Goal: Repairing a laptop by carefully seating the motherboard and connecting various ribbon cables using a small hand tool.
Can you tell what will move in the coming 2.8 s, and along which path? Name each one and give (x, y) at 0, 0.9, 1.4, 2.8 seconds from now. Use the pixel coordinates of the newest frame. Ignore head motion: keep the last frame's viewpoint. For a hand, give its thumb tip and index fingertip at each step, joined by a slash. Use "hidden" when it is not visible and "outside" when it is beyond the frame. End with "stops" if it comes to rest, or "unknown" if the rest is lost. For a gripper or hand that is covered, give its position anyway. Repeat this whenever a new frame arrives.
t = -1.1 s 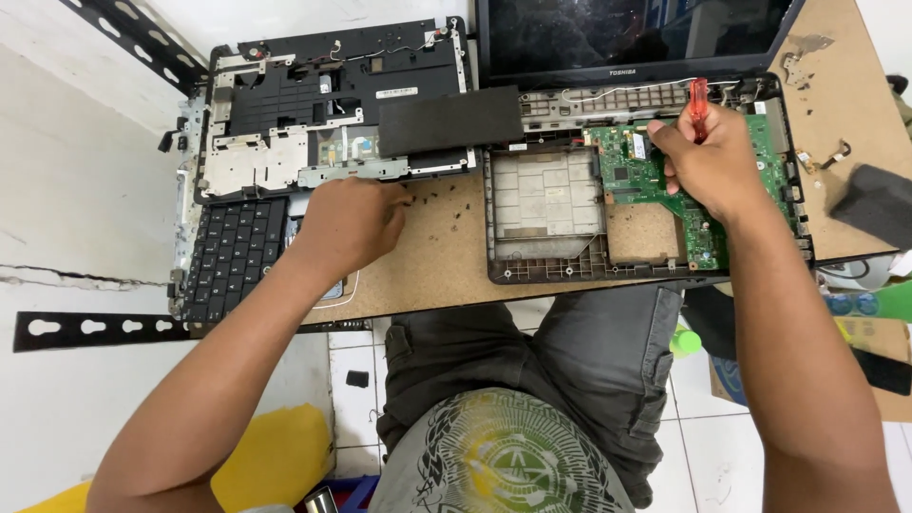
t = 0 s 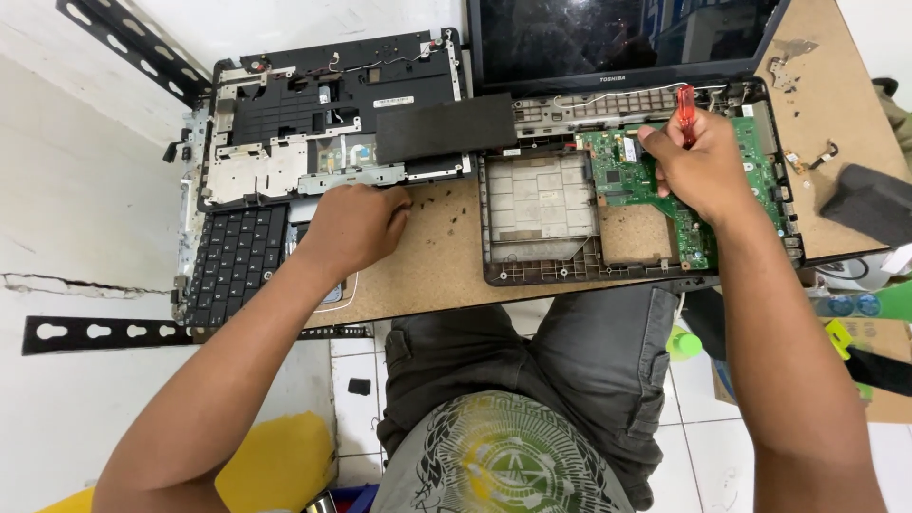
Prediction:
red-handled screwdriver: (685, 114) (689, 116) (688, 118) (737, 108)
left hand: (401, 208)/(400, 211) (442, 223)/(446, 217) (457, 222)/(455, 215) (668, 163)/(665, 146)
right hand: (643, 130)/(683, 149) (650, 135)/(672, 153) (649, 135)/(673, 156) (738, 81)/(685, 126)

